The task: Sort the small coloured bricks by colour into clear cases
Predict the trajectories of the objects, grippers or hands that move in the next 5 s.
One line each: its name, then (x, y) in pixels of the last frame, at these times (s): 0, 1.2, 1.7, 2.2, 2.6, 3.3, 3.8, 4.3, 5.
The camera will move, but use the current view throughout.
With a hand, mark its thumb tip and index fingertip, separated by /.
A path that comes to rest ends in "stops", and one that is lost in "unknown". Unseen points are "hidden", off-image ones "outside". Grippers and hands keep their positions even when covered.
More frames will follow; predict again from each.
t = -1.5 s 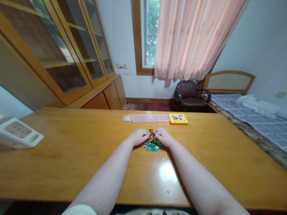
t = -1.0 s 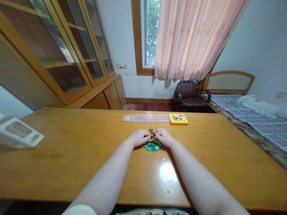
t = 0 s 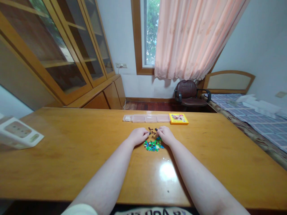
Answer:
pile of small multicoloured bricks: (153, 145) (153, 145) (153, 145) (155, 145) (153, 143) (156, 142) (153, 141) (150, 141) (145, 138)
left hand: (150, 134)/(149, 137) (150, 135)/(152, 132) (151, 137)/(153, 131) (155, 144)/(158, 135) (163, 157)/(163, 141) (152, 159)/(163, 152) (160, 155)/(168, 150) (155, 151)/(161, 145) (136, 133)/(139, 128)
right hand: (156, 129)/(157, 137) (155, 129)/(155, 132) (156, 130)/(154, 135) (158, 128)/(156, 133) (161, 127)/(157, 131) stops

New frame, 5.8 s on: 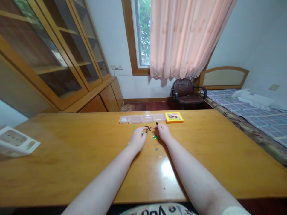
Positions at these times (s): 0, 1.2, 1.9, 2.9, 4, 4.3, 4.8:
left hand: (145, 133)/(147, 129) (162, 169)/(158, 149) (139, 137)/(142, 136) (144, 143)/(145, 140) (145, 141)/(140, 131) (146, 146)/(140, 135) (141, 137)/(143, 130)
right hand: (157, 125)/(154, 129) (153, 131)/(151, 137) (151, 135)/(148, 137) (150, 134)/(148, 132) (147, 136)/(146, 131) (146, 140)/(144, 133) (153, 126)/(151, 129)

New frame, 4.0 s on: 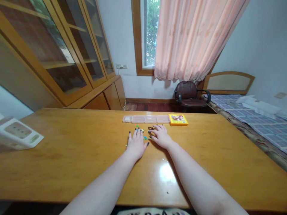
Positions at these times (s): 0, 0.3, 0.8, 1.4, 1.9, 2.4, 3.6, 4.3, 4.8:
pile of small multicoloured bricks: (139, 134) (138, 134) (140, 139) (148, 140) (150, 148) (154, 141) (149, 141) stops
left hand: (147, 142)/(143, 131) (149, 147)/(143, 135) (144, 137)/(146, 130) (151, 141)/(147, 133) (148, 157)/(153, 138) (155, 145)/(152, 131) (141, 134)/(147, 132) (141, 134)/(147, 135) (142, 134)/(147, 136)
right hand: (150, 136)/(149, 131) (149, 141)/(147, 134) (157, 127)/(154, 130) (157, 127)/(155, 132) (159, 126)/(157, 130) (158, 128)/(157, 134) (155, 132)/(152, 134) (153, 137)/(149, 136) (152, 138)/(148, 136)

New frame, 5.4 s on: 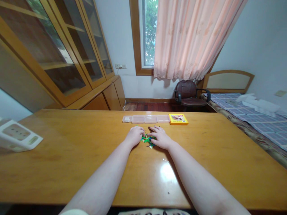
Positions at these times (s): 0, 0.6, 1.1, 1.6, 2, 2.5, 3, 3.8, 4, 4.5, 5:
left hand: (141, 134)/(145, 137) (143, 135)/(148, 137) (142, 134)/(147, 135) (142, 135)/(146, 139) (144, 136)/(150, 133) (143, 135)/(148, 132) (141, 134)/(144, 137) (138, 132)/(142, 133) (138, 132)/(142, 133) (141, 134)/(142, 134) (142, 134)/(145, 134)
right hand: (151, 140)/(147, 136) (152, 136)/(151, 137) (153, 136)/(150, 134) (155, 136)/(150, 136) (155, 135)/(151, 134) (155, 135)/(151, 132) (153, 138)/(148, 136) (148, 143)/(146, 135) (148, 143)/(146, 136) (149, 139)/(148, 136) (149, 141)/(147, 136)

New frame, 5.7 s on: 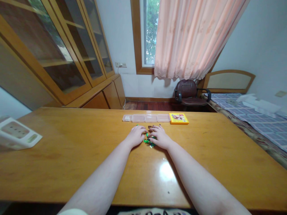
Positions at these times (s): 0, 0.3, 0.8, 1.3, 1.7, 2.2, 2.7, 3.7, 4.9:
left hand: (143, 135)/(147, 133) (143, 135)/(147, 133) (142, 134)/(146, 134) (143, 135)/(147, 138) (142, 134)/(145, 137) (142, 134)/(148, 134) (143, 135)/(148, 138) stops
right hand: (149, 140)/(148, 138) (150, 137)/(148, 133) (150, 137)/(148, 133) (151, 136)/(149, 135) (151, 136)/(149, 136) (152, 134)/(151, 135) stops

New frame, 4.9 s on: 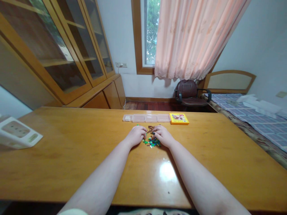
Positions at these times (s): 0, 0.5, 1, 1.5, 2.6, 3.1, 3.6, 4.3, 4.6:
left hand: (143, 135)/(146, 139) (143, 135)/(147, 138) (143, 136)/(148, 140) (144, 136)/(148, 139) (144, 136)/(150, 135) (145, 137)/(149, 141) (145, 138)/(149, 141) (145, 138)/(150, 140) (146, 138)/(153, 137)
right hand: (153, 133)/(151, 138) (152, 134)/(151, 139) (153, 132)/(151, 133) (151, 136)/(148, 136) (150, 139)/(150, 142) (152, 135)/(149, 136) (154, 133)/(152, 138) (154, 132)/(151, 136) (155, 130)/(153, 134)

